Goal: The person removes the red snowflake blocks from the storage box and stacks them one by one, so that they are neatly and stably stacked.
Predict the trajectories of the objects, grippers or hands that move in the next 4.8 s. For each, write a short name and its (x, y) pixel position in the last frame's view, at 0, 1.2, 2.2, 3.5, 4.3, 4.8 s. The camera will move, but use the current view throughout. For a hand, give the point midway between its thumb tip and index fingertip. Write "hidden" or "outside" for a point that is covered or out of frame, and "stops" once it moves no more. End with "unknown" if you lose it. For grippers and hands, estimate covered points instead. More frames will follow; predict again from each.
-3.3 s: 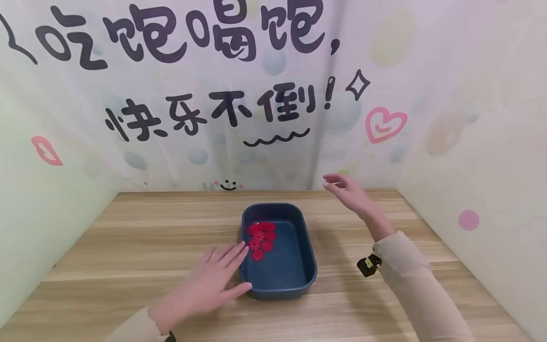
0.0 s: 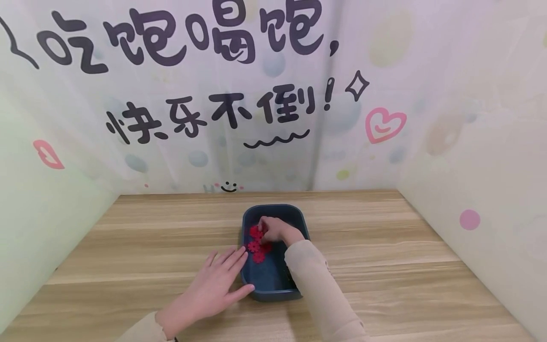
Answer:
red snowflake block: (258, 235) (259, 233) (279, 210) (323, 227) (332, 246) (333, 249)
right hand: (258, 236) (259, 232) (278, 211) (322, 229) (332, 249) (333, 250)

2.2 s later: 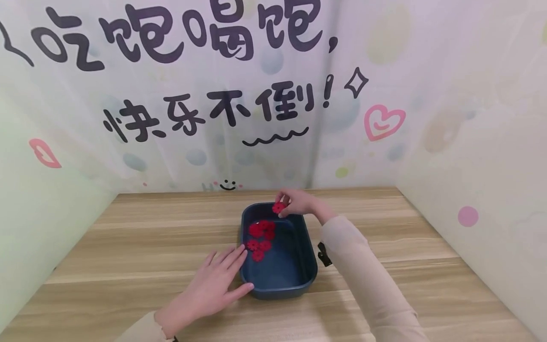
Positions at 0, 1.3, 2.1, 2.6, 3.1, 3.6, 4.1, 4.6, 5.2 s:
red snowflake block: (279, 208) (322, 224) (332, 244) stops
right hand: (277, 210) (321, 227) (331, 247) (332, 248) (325, 226) (295, 203) (265, 206) (255, 218) (254, 223)

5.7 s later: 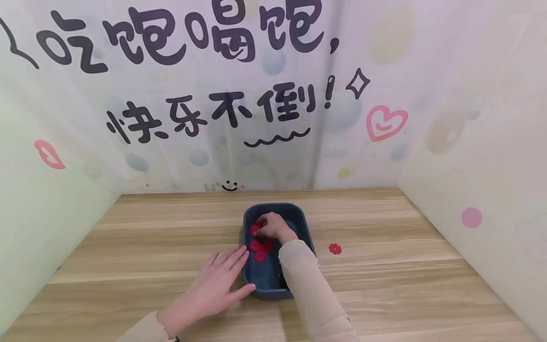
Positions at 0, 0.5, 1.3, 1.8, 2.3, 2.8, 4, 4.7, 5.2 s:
red snowflake block: (256, 229) (255, 228) (255, 229) (255, 230) (256, 225) (262, 210) (290, 206) (315, 212) (330, 225)
right hand: (255, 227) (254, 228) (253, 230) (252, 231) (252, 226) (258, 213) (285, 209) (311, 216) (326, 227)

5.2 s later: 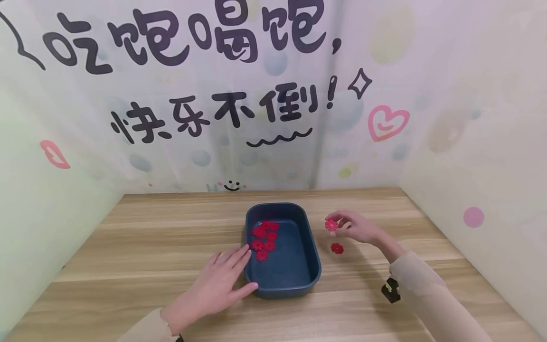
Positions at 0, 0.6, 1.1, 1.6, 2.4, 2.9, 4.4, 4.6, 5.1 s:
red snowflake block: (332, 224) (341, 239) (340, 244) (338, 245) (338, 246) hidden (338, 247) stops
right hand: (328, 226) (338, 239) (336, 247) stops

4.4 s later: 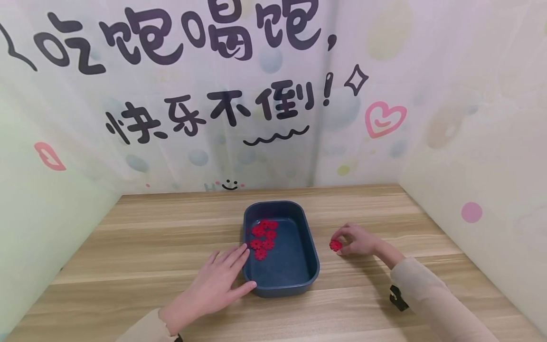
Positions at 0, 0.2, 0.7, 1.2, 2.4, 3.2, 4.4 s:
right hand: (334, 247) (333, 247) (334, 234) (316, 203) (257, 221) (255, 230) (255, 231)

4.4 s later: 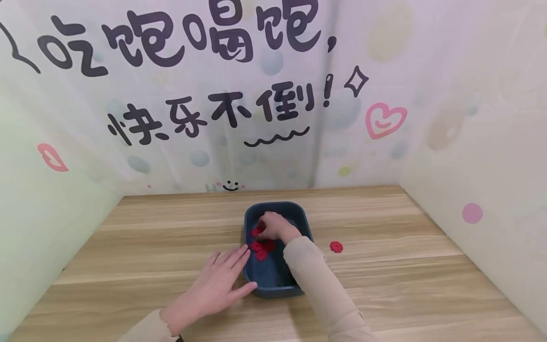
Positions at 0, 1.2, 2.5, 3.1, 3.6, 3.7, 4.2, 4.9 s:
red snowflake block: (256, 232) (279, 208) (314, 226) (335, 240) (337, 245) stops
right hand: (256, 231) (277, 210) (313, 229) (333, 241) (336, 247) stops

